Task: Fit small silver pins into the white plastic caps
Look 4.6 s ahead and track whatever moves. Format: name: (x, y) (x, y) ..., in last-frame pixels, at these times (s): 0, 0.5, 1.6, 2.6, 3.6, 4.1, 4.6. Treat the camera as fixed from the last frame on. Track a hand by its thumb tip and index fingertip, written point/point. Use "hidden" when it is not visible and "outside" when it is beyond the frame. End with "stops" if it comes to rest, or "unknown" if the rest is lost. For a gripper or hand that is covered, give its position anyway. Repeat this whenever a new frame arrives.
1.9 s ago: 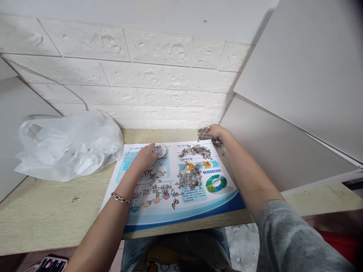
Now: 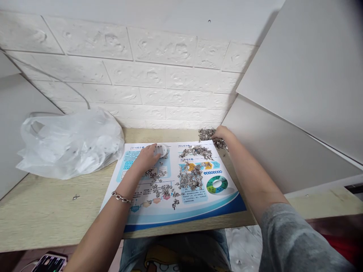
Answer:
left hand: (159, 153)/(156, 144) (159, 153)/(156, 144) (157, 144)/(159, 140) (179, 155)/(177, 162) (167, 177)/(167, 175) (167, 170)/(169, 169) (171, 155)/(169, 154)

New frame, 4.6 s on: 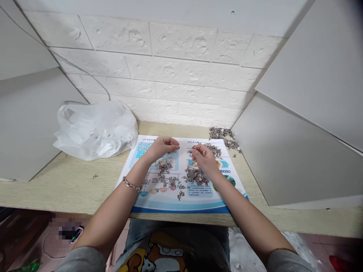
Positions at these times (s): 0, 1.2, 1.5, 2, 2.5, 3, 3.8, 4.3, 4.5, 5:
left hand: (180, 148)/(178, 147) (185, 146)/(187, 147) (184, 145)/(185, 143) (184, 146)/(186, 142) (185, 145)/(182, 146) (188, 151)/(188, 148) stops

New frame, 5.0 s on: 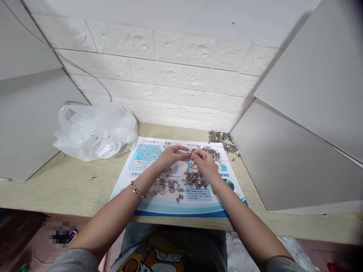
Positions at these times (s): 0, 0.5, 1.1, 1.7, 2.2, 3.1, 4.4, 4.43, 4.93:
left hand: (189, 156)/(188, 152) (191, 159)/(190, 154) (191, 159)/(190, 154) (190, 160)/(189, 154) (191, 159)/(192, 158) (190, 159)/(191, 161) (189, 156)/(189, 156) (189, 156)/(190, 156) (191, 161)/(195, 157)

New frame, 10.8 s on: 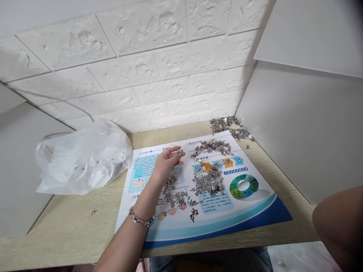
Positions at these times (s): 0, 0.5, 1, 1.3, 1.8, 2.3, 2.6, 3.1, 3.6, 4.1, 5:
small silver pin: (180, 152) (183, 153) (188, 155) (186, 156) (187, 157) (188, 157) (224, 136) hidden hidden hidden hidden
left hand: (184, 153)/(181, 148) (187, 156)/(185, 149) (188, 156)/(183, 146) (189, 158)/(179, 143) (191, 160)/(190, 153) (189, 159)/(191, 156) (180, 151)/(181, 148) (174, 147)/(173, 144) (196, 164)/(186, 157) (161, 147)/(159, 154) (170, 153)/(167, 147)

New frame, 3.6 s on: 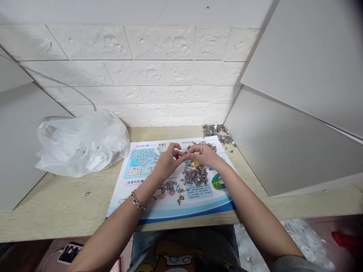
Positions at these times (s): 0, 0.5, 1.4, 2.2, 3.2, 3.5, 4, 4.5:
round white plastic cap: (163, 147) (163, 147) (166, 146) (192, 166) (190, 166) (188, 165) (192, 166) (192, 166)
thin wooden stick: hidden hidden (216, 145) (202, 148) (198, 153) (197, 152) (202, 151) (200, 152)
left hand: (187, 158)/(180, 151) (159, 142)/(155, 148) (165, 148)/(163, 143) (196, 165)/(196, 157) (195, 166)/(197, 160) stops
right hand: (186, 156)/(186, 159) (222, 147)/(224, 151) (228, 128)/(212, 140) (192, 143)/(198, 155) (187, 149)/(196, 157) (186, 149)/(194, 158) (191, 145)/(198, 156) (188, 149)/(198, 157)

